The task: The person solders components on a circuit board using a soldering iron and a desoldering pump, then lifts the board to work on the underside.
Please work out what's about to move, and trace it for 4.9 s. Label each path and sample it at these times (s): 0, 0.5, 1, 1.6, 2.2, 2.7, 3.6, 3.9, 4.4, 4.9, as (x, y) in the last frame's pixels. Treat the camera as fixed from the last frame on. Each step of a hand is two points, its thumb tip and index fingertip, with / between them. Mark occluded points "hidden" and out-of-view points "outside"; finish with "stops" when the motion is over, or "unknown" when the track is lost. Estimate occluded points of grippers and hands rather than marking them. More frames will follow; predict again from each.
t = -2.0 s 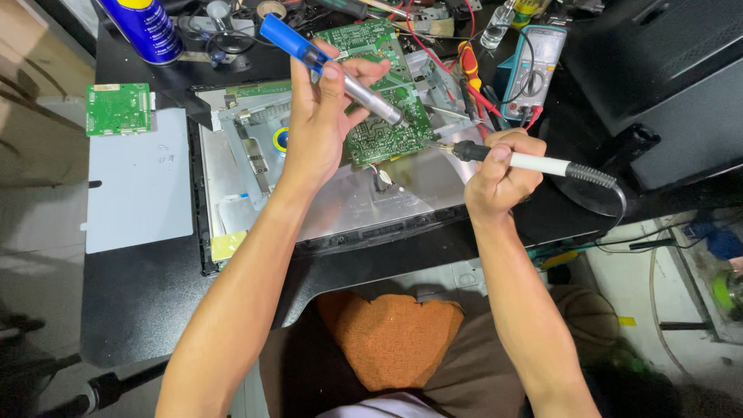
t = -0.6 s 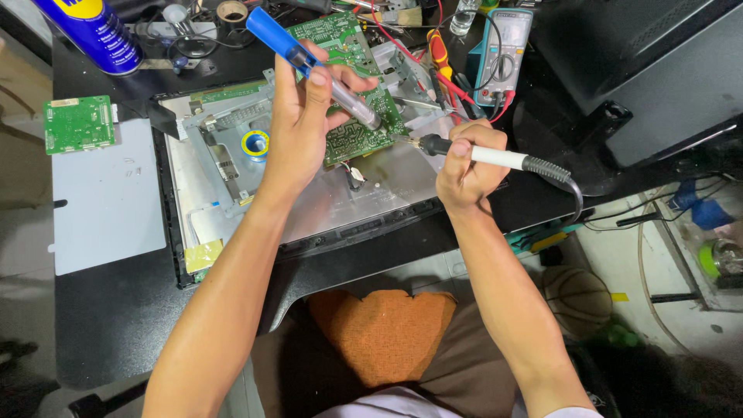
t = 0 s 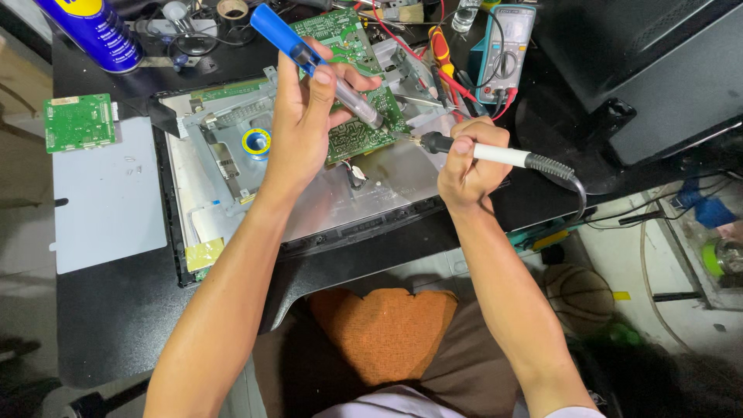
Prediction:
blue and silver desoldering pump: (318, 69) (328, 72) (326, 69) (176, 57) (20, 83) (197, 63) (311, 34) (317, 32) (331, 40) (332, 41)
white-handled soldering iron: (482, 152) (481, 153) (508, 147) (510, 148) (519, 129) (502, 152) (487, 157) stops
left hand: (321, 67)/(327, 54) (336, 75)/(337, 58) (332, 71)/(331, 46) (84, 32)/(190, 57) outside/(50, 84) (185, 53)/(201, 39) (301, 17)/outside (314, 25)/(332, 5) (332, 33)/(351, 24) (334, 35)/(353, 27)
right hand: (457, 138)/(466, 133) (456, 138)/(464, 134) (489, 133)/(490, 128) (492, 136)/(491, 133) (516, 116)/(502, 127) (487, 140)/(488, 134) (463, 147)/(470, 141) stops

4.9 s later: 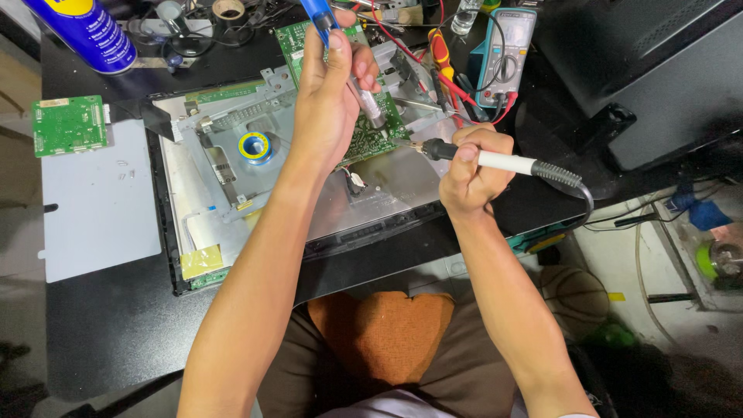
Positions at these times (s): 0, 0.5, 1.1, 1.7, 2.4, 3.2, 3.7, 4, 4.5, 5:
blue and silver desoldering pump: (332, 44) (338, 48) (214, 48) outside (203, 33) (308, 44) (311, 44) (307, 46) stops
white-handled soldering iron: (486, 159) (490, 158) (507, 154) (516, 131) (504, 155) (492, 156) (482, 162) (479, 164) (485, 167) (480, 164)
left hand: (334, 38)/(353, 30) (338, 41)/(355, 31) (106, 8)/(226, 55) outside/(37, 108) (189, 19)/(219, 13) (306, 33)/(328, 32) (311, 39)/(332, 36) (304, 42)/(327, 37) stops
right hand: (464, 146)/(470, 142) (467, 145)/(471, 139) (489, 141)/(488, 137) (510, 121)/(497, 130) (486, 144)/(485, 140) (472, 144)/(476, 140) (458, 152)/(468, 144) stops

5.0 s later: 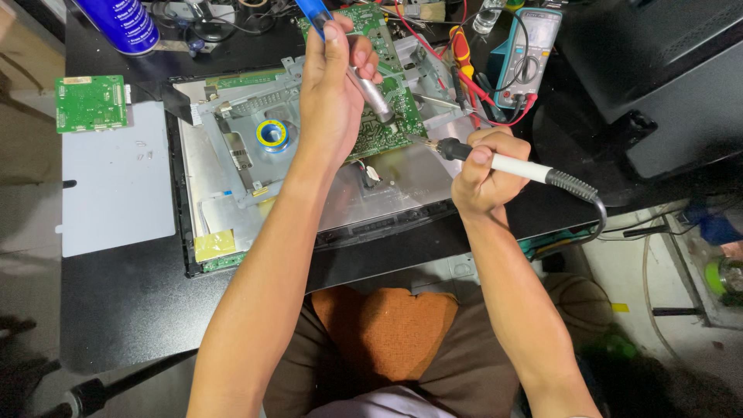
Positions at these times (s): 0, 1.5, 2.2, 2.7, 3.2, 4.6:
blue and silver desoldering pump: (331, 36) (331, 37) (335, 40) (329, 39) (332, 38) (115, 60)
white-handled soldering iron: (499, 163) (503, 157) (504, 155) (504, 156) (504, 155) (533, 143)
left hand: (330, 32)/(351, 28) (331, 31)/(352, 29) (335, 32)/(357, 30) (330, 32)/(351, 30) (334, 32)/(354, 30) (24, 14)/(120, 44)
right hand: (477, 150)/(486, 143) (480, 144)/(488, 137) (483, 143)/(488, 137) (483, 142)/(489, 137) (484, 142)/(487, 136) (521, 128)/(514, 127)

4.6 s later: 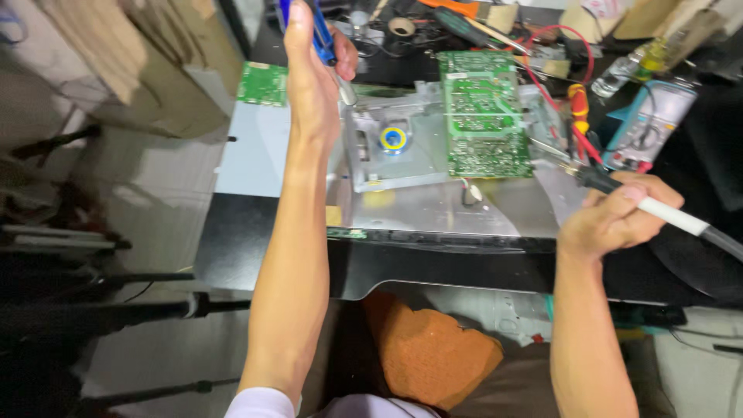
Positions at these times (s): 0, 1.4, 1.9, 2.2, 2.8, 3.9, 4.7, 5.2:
blue and silver desoldering pump: (325, 51) (451, 97) outside outside outside outside stops
white-handled soldering iron: (648, 206) (569, 94) outside outside outside outside outside outside
large green circuit board: (484, 114) (480, 119) outside outside outside outside stops
left hand: (291, 9)/(329, 41) (455, 121)/(435, 129) outside outside outside outside outside outside
right hand: (639, 188)/(628, 186) (544, 100)/(560, 83) (607, 14)/outside outside outside outside outside outside

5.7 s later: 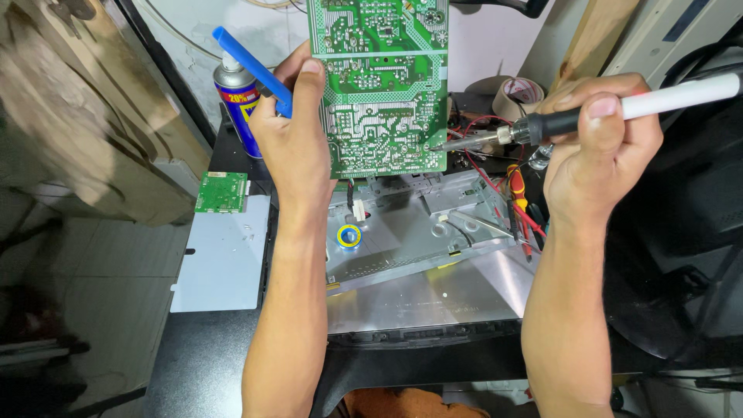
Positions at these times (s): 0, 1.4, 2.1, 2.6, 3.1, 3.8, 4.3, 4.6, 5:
blue and silver desoldering pump: (266, 79) (260, 98) (275, 93) (277, 91) (272, 92) (290, 73) (290, 70) stops
white-handled soldering iron: (621, 108) (626, 120) (617, 125) (605, 129) (619, 130) (611, 114) (611, 112) (605, 104) (632, 105)
large green circuit board: (381, 63) (389, 66) (404, 73) (406, 77) stops
left hand: (311, 68)/(314, 46) (309, 72)/(307, 43) (329, 70)/(332, 48) (335, 73)/(335, 45) (328, 72)/(331, 44) (339, 69)/(343, 49) stops
right hand: (608, 109)/(579, 113) (611, 115)/(588, 119) (603, 120)/(581, 123) (586, 124)/(568, 128) (600, 122)/(582, 124) (596, 110)/(574, 115) (598, 101)/(572, 118) (590, 98)/(562, 121) (616, 102)/(590, 118)

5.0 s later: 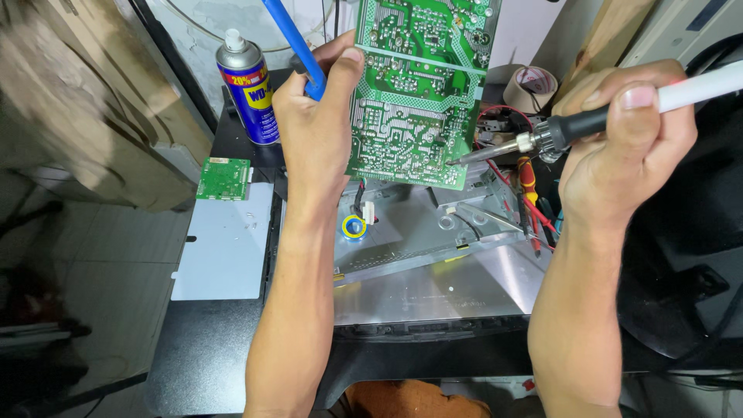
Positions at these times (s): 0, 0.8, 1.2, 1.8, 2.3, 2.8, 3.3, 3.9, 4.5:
blue and silver desoldering pump: (302, 53) (323, 53) (323, 53) (320, 49) (302, 62) (286, 81) (283, 81) (285, 80) (290, 74)
white-handled soldering iron: (655, 101) (621, 102) (613, 98) (679, 98) (693, 99) (663, 120) (632, 123) (627, 123) (700, 128)
large green circuit board: (420, 72) (435, 90) (436, 90) (433, 86) (423, 71) (419, 67) (417, 69) (418, 68) (424, 69)
left hand: (352, 56)/(354, 37) (373, 66)/(379, 53) (373, 67)/(381, 56) (369, 62)/(374, 47) (356, 57)/(357, 34) (344, 62)/(341, 31) (342, 64)/(342, 35) (341, 63)/(339, 35) (350, 60)/(349, 33)
right hand: (639, 97)/(608, 114) (609, 98)/(576, 112) (601, 93)/(570, 113) (660, 86)/(619, 111) (696, 89)/(655, 87) (649, 108)/(618, 119) (616, 114)/(590, 122) (609, 114)/(582, 124) (693, 115)/(643, 125)

